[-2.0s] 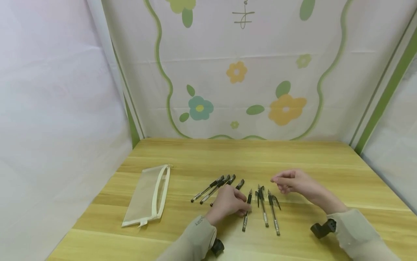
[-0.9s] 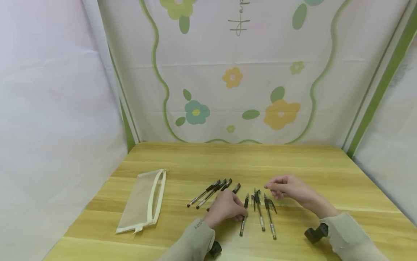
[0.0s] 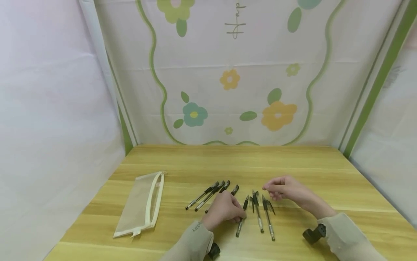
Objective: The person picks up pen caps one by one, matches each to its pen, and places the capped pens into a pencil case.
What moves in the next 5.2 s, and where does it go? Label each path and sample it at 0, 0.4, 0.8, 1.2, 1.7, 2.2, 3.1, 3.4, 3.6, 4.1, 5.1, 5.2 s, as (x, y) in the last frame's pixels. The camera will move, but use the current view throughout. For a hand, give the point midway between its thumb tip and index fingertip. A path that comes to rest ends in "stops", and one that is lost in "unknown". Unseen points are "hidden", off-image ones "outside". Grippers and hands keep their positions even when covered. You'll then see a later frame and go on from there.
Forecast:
black gel pen: (242, 217) (242, 216) (242, 215) (240, 215) (240, 214) (239, 210) (227, 180) (227, 179) (227, 180) (227, 180) (233, 183) (235, 184)
clear pen cap with black clip: (252, 203) (252, 203) (252, 203) (252, 203) (252, 203) (252, 203) (252, 201) (251, 201) (251, 201) (249, 200) (260, 169) (260, 169)
left hand: (245, 219) (244, 219) (244, 221) (240, 221) (239, 220) (237, 217) (228, 186) (228, 187) (228, 187) (228, 187) (235, 190) (236, 192)
right hand: (266, 190) (265, 192) (264, 192) (261, 190) (262, 195) (260, 198) (250, 205) (248, 205) (248, 206) (247, 205) (261, 165) (262, 164)

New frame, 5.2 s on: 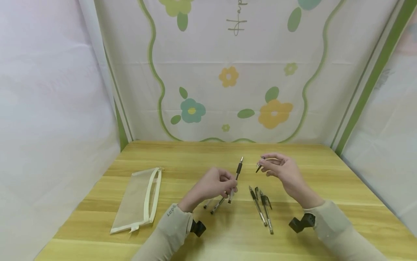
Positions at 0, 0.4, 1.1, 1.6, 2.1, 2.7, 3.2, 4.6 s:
black gel pen: (236, 180) (241, 186) (243, 186) stops
left hand: (237, 187) (242, 193) (244, 193) (244, 192) (245, 185) stops

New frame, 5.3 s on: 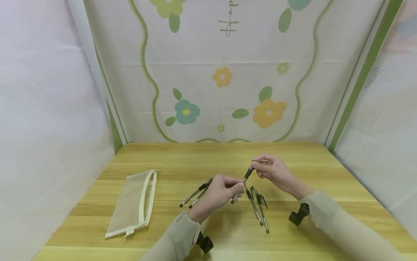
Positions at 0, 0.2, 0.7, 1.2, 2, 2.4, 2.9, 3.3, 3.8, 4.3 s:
black gel pen: (242, 184) (240, 183) (235, 200) (233, 201) (232, 201) (234, 200) (234, 200) (234, 200) hidden hidden
clear pen cap with black clip: (251, 169) (248, 168) (241, 184) stops
left hand: (246, 187) (242, 186) (234, 211) (233, 218) (230, 217) (234, 204) (250, 198) (252, 196) (254, 200) (253, 204)
right hand: (254, 165) (250, 166) (242, 180) (239, 182) (238, 183) (249, 179) (263, 186) stops

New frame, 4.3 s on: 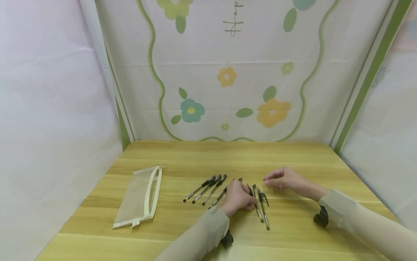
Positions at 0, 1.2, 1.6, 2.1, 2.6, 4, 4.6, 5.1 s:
black gel pen: (255, 204) (251, 204) (249, 202) (245, 198) (233, 171) (232, 168) (236, 172) (245, 181)
clear pen cap with black clip: (255, 190) (255, 190) (255, 190) (255, 190) (257, 192) (257, 180) (262, 163) (261, 156)
left hand: (254, 202) (254, 207) (252, 205) (246, 199) (236, 171) (234, 169) (238, 174) (247, 182)
right hand: (267, 184) (267, 184) (267, 184) (268, 185) (263, 187) (259, 182) (263, 160) (266, 154)

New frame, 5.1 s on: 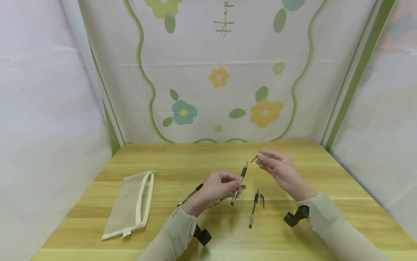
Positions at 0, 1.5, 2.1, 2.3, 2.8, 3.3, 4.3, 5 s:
black gel pen: (240, 183) (239, 174) (239, 175) (240, 176) (242, 178) (245, 180) (243, 197) (242, 199)
clear pen cap with black clip: (255, 158) (253, 159) (253, 161) (253, 161) (253, 163) (256, 165) (253, 181) (251, 183)
left hand: (242, 185) (243, 177) (243, 179) (244, 179) (246, 182) (249, 182) (240, 210) (236, 214)
right hand: (260, 155) (258, 158) (257, 160) (257, 161) (257, 161) (260, 163) (258, 179) (254, 181)

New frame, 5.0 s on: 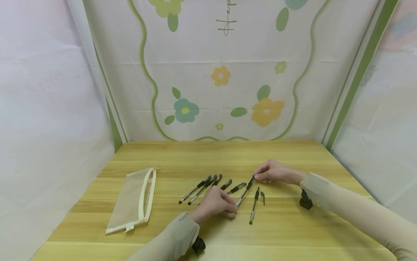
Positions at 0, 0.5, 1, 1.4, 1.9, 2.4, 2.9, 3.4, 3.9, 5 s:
black gel pen: (254, 206) (254, 206) (254, 206) (254, 206) (255, 204) (255, 205) (254, 204) (253, 204) (251, 197) (241, 176)
left hand: (237, 211) (237, 212) (244, 201) (256, 202) (257, 209) (258, 213) (255, 214) (253, 211) (249, 206) (240, 183)
right hand: (255, 180) (255, 181) (266, 176) (271, 178) (272, 180) (274, 181) (275, 181) (274, 182) (275, 185) (264, 197)

